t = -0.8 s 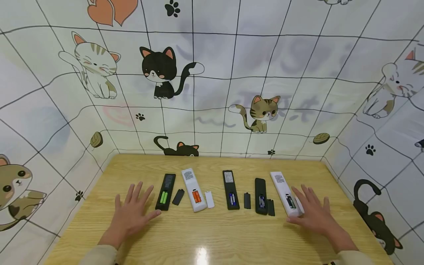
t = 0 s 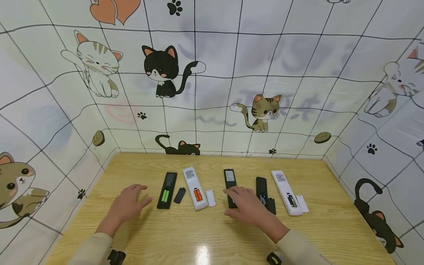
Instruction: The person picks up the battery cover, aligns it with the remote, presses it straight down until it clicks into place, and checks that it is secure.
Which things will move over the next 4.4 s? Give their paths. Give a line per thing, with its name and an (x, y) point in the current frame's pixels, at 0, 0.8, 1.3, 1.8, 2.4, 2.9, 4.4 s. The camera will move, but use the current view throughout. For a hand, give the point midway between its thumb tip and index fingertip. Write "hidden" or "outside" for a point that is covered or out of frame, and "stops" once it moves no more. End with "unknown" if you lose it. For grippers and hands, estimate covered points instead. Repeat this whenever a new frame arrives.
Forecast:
black remote with green batteries: (167, 190) (167, 190) (167, 190) (168, 190) (168, 190) (168, 189) (219, 202)
black battery cover: (180, 195) (180, 195) (178, 195) (178, 195) (178, 195) (179, 198) (237, 197)
left hand: (152, 194) (161, 185) (168, 181) (169, 183) (170, 183) (170, 181) (222, 191)
right hand: (227, 202) (189, 198) (183, 197) (183, 198) (182, 195) (182, 195) (239, 195)

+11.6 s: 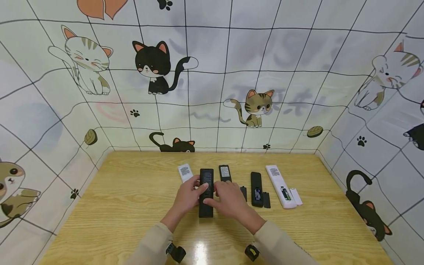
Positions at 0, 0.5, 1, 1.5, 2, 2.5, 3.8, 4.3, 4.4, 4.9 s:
black remote with green batteries: (206, 193) (187, 189) (165, 191) (158, 193) stops
black battery cover: (206, 207) (187, 203) (165, 203) (158, 204) (156, 206) (156, 207) hidden hidden hidden hidden
left hand: (209, 181) (188, 175) (166, 179) (158, 183) (156, 186) (155, 187) (184, 175) (189, 175) stops

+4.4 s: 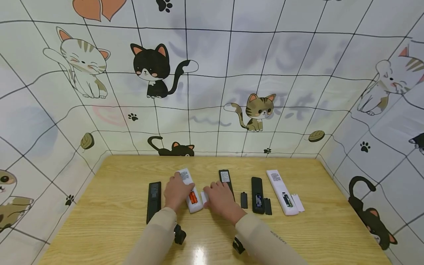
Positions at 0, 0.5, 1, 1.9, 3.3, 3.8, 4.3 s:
white remote with orange batteries: (190, 190) (191, 190) (191, 190) (197, 189) (211, 199) stops
white battery cover: (204, 198) (206, 197) (208, 199) (218, 199) (211, 212) stops
left hand: (188, 180) (188, 179) (188, 180) (197, 173) (213, 182) stops
right hand: (206, 198) (210, 200) (210, 198) (220, 196) (213, 206) (214, 210) (216, 210)

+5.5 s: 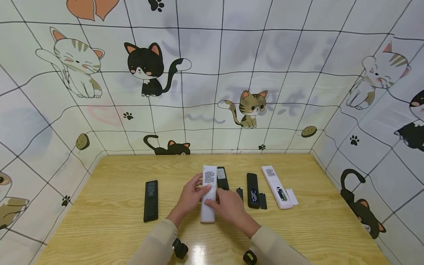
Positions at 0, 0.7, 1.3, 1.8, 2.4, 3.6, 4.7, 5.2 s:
white remote with orange batteries: (209, 194) (208, 194) (207, 193) (205, 193) (206, 193) (181, 195) (177, 198) (177, 199)
white battery cover: (208, 210) (208, 210) (207, 209) (206, 208) (206, 208) (182, 208) (177, 211) (176, 212)
left hand: (211, 179) (210, 180) (209, 179) (207, 179) (208, 179) (181, 181) (176, 183) (175, 183)
right hand: (213, 202) (212, 202) (211, 203) (211, 203) (210, 204) (223, 194) stops

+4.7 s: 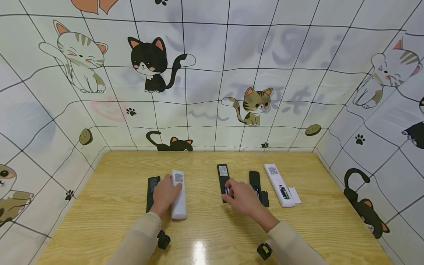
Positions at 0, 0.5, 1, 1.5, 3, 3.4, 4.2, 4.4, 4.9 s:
left hand: (178, 180) (177, 180) (176, 180) (182, 175) (222, 173) (224, 173) (227, 173) stops
right hand: (227, 192) (227, 193) (228, 193) (243, 186) (244, 193) (242, 193) (243, 194) stops

